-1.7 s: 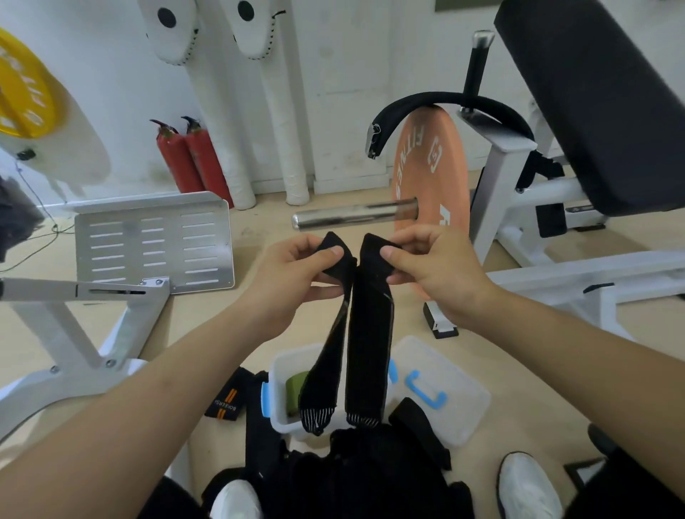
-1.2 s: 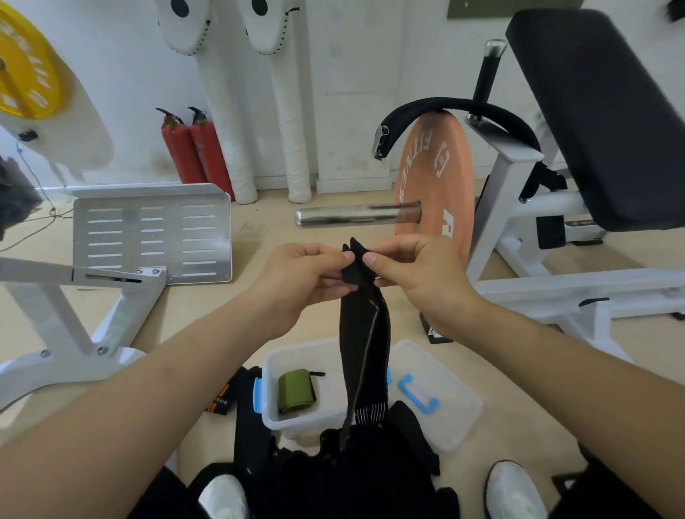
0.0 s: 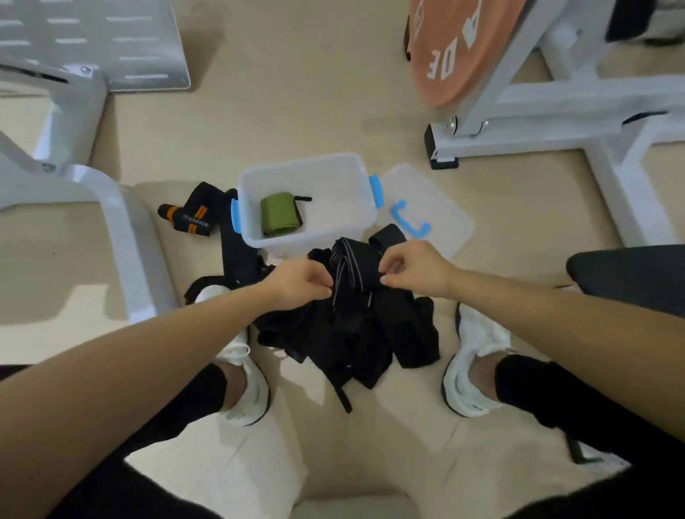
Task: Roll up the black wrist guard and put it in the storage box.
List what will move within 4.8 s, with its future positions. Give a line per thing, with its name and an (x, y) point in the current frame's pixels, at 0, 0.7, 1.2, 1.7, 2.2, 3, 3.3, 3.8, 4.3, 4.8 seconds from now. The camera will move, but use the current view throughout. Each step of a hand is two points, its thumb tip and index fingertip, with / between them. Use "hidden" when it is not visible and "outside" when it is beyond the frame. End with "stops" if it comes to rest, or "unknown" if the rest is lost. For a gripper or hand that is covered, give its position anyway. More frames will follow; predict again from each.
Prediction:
black wrist guard with white stripes: (353, 276) (355, 266) (345, 206) (351, 64) outside outside outside outside outside outside
left hand: (327, 294)/(328, 288) (340, 285)/(346, 287) (337, 164)/(340, 175) outside outside outside outside outside outside outside
right hand: (383, 282)/(382, 275) (361, 305)/(361, 285) (364, 202)/(360, 178) outside outside outside outside outside outside outside

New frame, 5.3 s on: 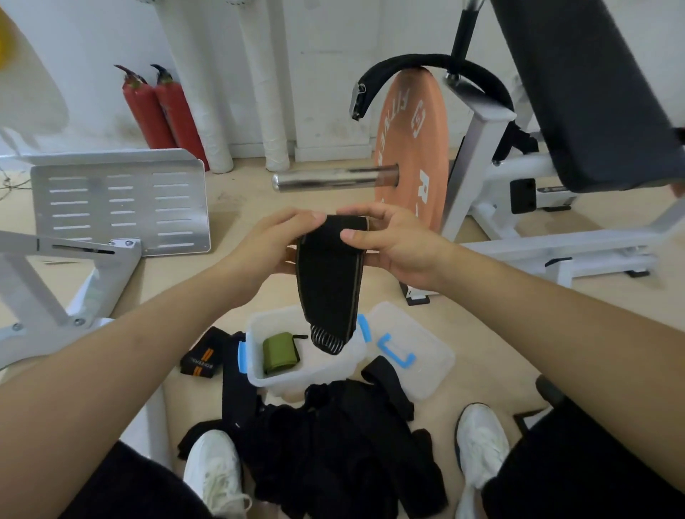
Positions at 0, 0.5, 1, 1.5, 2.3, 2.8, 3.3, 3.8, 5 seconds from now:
black wrist guard with white stripes: (330, 274) (325, 281) (339, 271) (335, 255) (338, 253) (325, 235) (336, 248) (334, 219) (342, 233)
left hand: (321, 217)/(329, 222) (320, 231)/(322, 216) (324, 248)/(325, 213) (329, 244)/(326, 214) (328, 227)/(330, 218) (335, 241)/(322, 186) (327, 217)/(332, 220) (333, 220)/(321, 183) (327, 231)/(327, 215)
right hand: (342, 239)/(336, 216) (347, 217)/(340, 211) (348, 220)/(336, 221) (349, 245)/(343, 209) (351, 244)/(347, 210) (357, 218)/(349, 193) (355, 238)/(349, 203) (339, 231)/(356, 172) (361, 220)/(354, 196)

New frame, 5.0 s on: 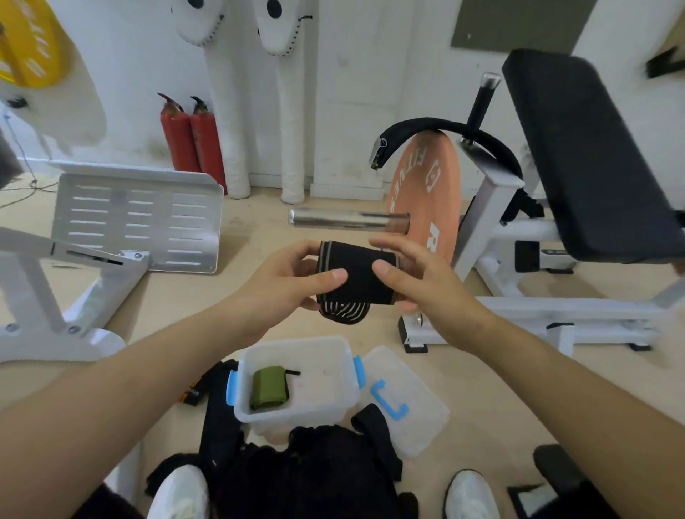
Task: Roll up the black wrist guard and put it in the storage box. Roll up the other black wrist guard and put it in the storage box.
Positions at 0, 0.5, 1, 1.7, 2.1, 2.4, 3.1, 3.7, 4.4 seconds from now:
black wrist guard with white stripes: (354, 277) (355, 282) (316, 341) (300, 368) (295, 378) (304, 383) (302, 377) stops
left hand: (340, 274)/(341, 258) (335, 267)/(346, 272) (312, 354)/(312, 312) (292, 369)/(290, 342) (287, 380)/(287, 362) (293, 388)/(296, 368) (293, 391)/(292, 371) (296, 393)/(298, 387) (313, 480)/(313, 454)
right hand: (374, 268)/(369, 243) (365, 288)/(362, 255) (327, 342)/(330, 322) (302, 366)/(303, 353) (296, 377)/(298, 364) (309, 378)/(311, 370) (308, 382)/(304, 361) (329, 382)/(326, 379) (368, 518)/(372, 512)

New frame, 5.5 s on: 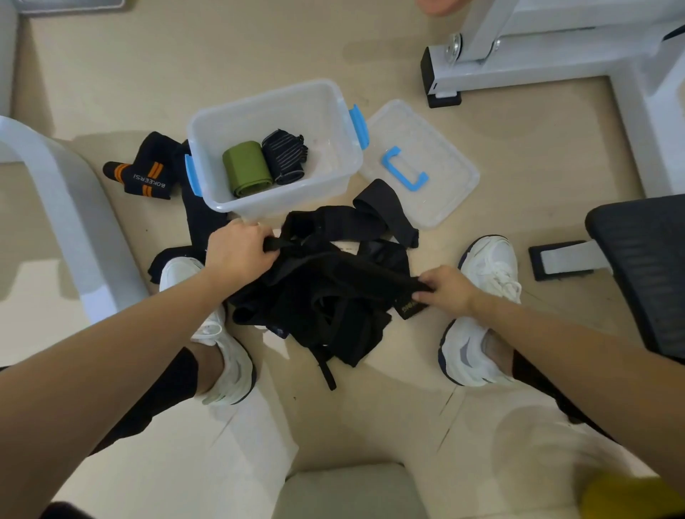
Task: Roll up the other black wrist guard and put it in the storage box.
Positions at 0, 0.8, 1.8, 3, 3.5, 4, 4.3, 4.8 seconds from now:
black wrist guard with yellow lettering: (348, 273) (374, 234) (369, 232) outside (200, 12) outside (283, 31) outside
left hand: (275, 242)/(266, 243) (333, 227)/(330, 223) (353, 244)/(362, 249) unknown
right hand: (417, 296)/(421, 299) (433, 236)/(437, 233) (444, 167)/(440, 160) outside outside outside outside outside

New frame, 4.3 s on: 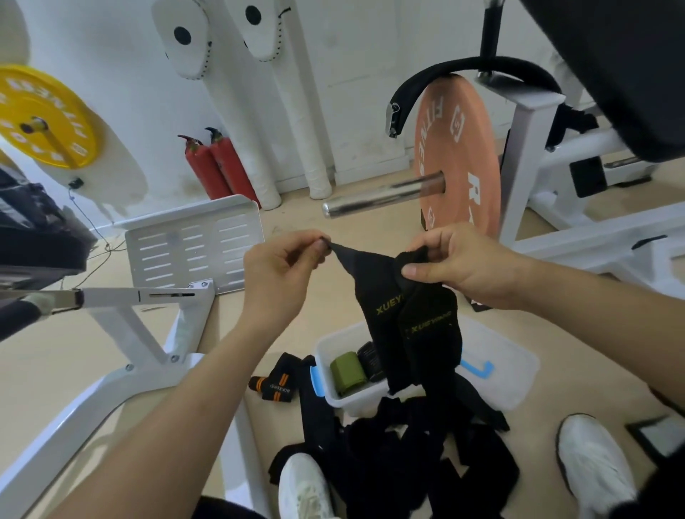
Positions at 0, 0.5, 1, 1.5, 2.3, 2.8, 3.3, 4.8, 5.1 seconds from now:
black wrist guard with yellow lettering: (409, 319) (420, 304) (384, 319) (406, 323) (410, 316) (391, 311) (379, 317) (397, 328) (396, 329)
left hand: (315, 245)/(328, 237) (386, 295)/(396, 304) (326, 266)/(335, 281) (366, 269)/(375, 280) (367, 271)/(377, 264) (343, 251)/(343, 232) (348, 243)/(353, 238) (385, 292)/(378, 258) (380, 281)/(377, 268)
right hand: (409, 274)/(399, 269) (422, 242)/(416, 236) (432, 243)/(418, 235) (395, 271)/(403, 263) (404, 268)/(403, 232) (407, 316)/(401, 295) (392, 282)/(390, 272) (397, 273)/(384, 251) (395, 265)/(383, 267)

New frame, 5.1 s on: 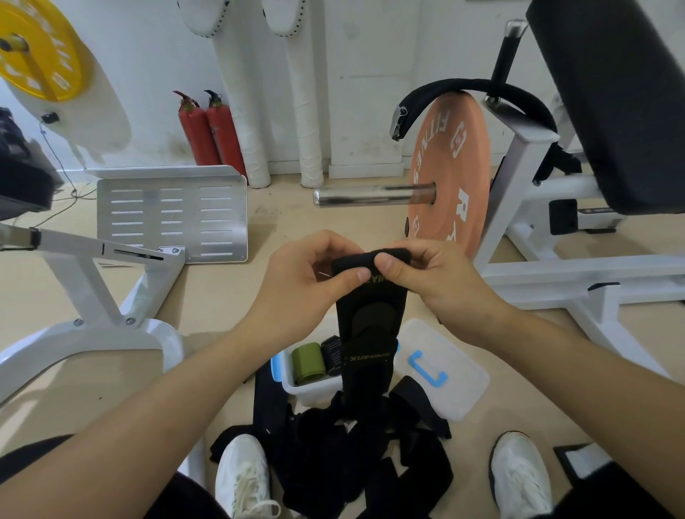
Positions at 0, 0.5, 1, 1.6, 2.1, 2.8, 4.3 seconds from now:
black wrist guard with yellow lettering: (369, 321) (358, 319) (358, 310) (368, 315) (381, 318) (373, 312) (370, 313)
left hand: (362, 273)/(361, 260) (350, 251)/(345, 247) (355, 260)/(356, 246) (357, 262)/(378, 250) (366, 251)/(375, 238) (358, 257)/(360, 238) (365, 263)/(375, 229)
right hand: (380, 259)/(367, 259) (373, 287)/(365, 253) (384, 254)/(395, 232) (377, 279)/(373, 243) (383, 264)/(374, 235) (389, 249)/(376, 216) (401, 224)/(361, 229)

